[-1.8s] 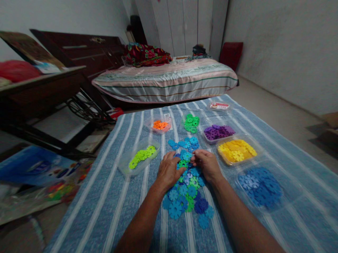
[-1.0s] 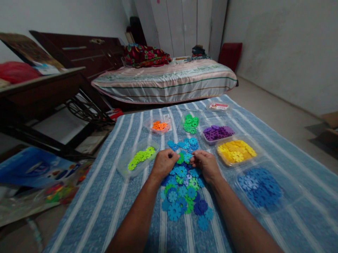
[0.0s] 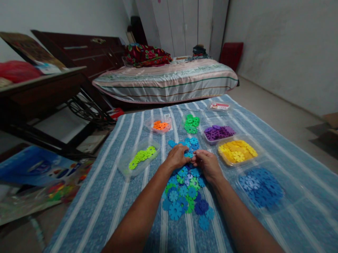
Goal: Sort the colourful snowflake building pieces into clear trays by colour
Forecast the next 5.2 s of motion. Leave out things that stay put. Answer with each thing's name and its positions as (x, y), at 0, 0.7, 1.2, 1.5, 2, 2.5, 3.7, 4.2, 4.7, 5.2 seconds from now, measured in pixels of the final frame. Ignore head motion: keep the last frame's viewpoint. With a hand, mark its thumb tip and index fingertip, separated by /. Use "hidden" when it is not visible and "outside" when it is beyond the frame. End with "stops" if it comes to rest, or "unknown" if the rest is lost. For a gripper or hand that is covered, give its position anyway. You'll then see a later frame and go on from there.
green snowflake piece: hidden (189, 159) (190, 161) (188, 164) (188, 150) (187, 137) hidden hidden hidden hidden
green snowflake piece: hidden hidden hidden hidden hidden hidden hidden (181, 180) (182, 177) (181, 162)
left hand: (191, 159)/(190, 153) (185, 162)/(189, 158) (188, 164)/(191, 163) (189, 167)/(192, 165) (187, 155)/(188, 160) (184, 133)/(184, 140) (178, 174)/(178, 171) (177, 179)/(177, 174) (182, 184)/(183, 173) (181, 160)/(177, 167)

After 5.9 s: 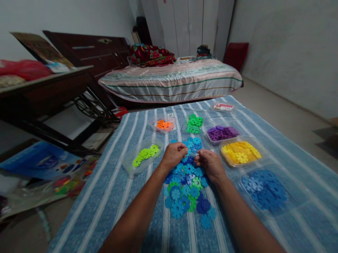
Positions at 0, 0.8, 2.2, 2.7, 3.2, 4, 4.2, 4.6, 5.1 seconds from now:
green snowflake piece: (196, 182) (196, 182) (194, 180) (186, 157) hidden hidden hidden hidden hidden
left hand: (187, 150)/(187, 152) (198, 188)/(194, 179) (188, 181)/(194, 175) (185, 153)/(183, 149) (191, 129)/(191, 130) (181, 174)/(185, 168) stops

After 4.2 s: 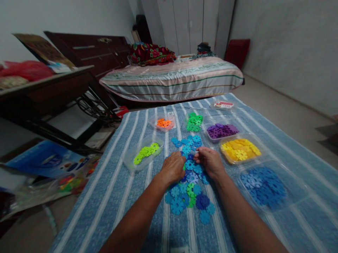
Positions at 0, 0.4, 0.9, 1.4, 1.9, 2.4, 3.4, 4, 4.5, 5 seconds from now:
left hand: (182, 170)/(183, 166) (181, 169)/(183, 165) (181, 169)/(185, 165) (181, 168)/(184, 167) (182, 162)/(182, 161) (188, 119)/(185, 117) (172, 181)/(173, 183) (173, 191)/(172, 188) (174, 191)/(172, 188) (177, 189)/(169, 194)

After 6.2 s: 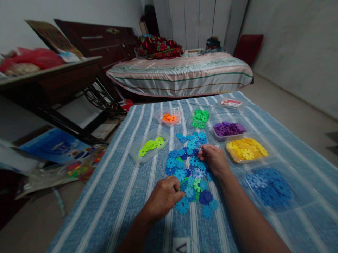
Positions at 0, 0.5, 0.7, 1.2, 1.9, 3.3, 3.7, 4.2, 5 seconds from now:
green snowflake piece: hidden (176, 175) (178, 160) hidden hidden hidden hidden hidden hidden
green snowflake piece: hidden hidden hidden hidden hidden (173, 177) (177, 162) (196, 119) hidden
left hand: (181, 194)/(177, 196) (175, 176)/(171, 179) (178, 159)/(174, 162) (195, 118)/(193, 119) (178, 167)/(178, 167) (174, 177)/(169, 181) (175, 160)/(172, 160) (195, 117)/(193, 115) (174, 160)/(176, 159)

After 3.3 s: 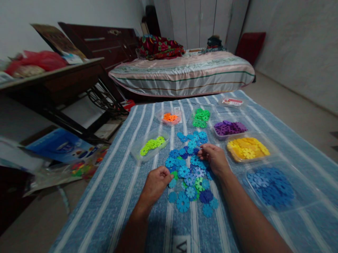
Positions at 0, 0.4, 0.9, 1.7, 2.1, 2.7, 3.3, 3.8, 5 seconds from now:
green snowflake piece: (174, 176) (177, 161) (197, 118) hidden hidden hidden hidden hidden hidden
left hand: (174, 176)/(169, 179) (175, 158)/(172, 159) (195, 116)/(194, 115) (174, 159)/(177, 158) (178, 166)/(182, 162) (179, 165)/(177, 160) (178, 168)/(178, 158) (177, 169)/(176, 162) (190, 131)/(189, 130)

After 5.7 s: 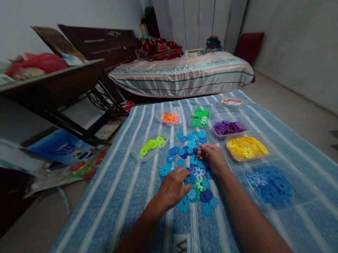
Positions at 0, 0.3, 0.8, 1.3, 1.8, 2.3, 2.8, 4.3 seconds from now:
green snowflake piece: hidden hidden (188, 183) (187, 182) (189, 183) (185, 153) hidden hidden
left hand: (190, 186)/(193, 178) (189, 179)/(189, 170) (186, 178)/(187, 176) (190, 186)/(189, 182) (190, 181)/(185, 183) (184, 151)/(181, 153) (191, 126)/(191, 127) (193, 194)/(193, 188)

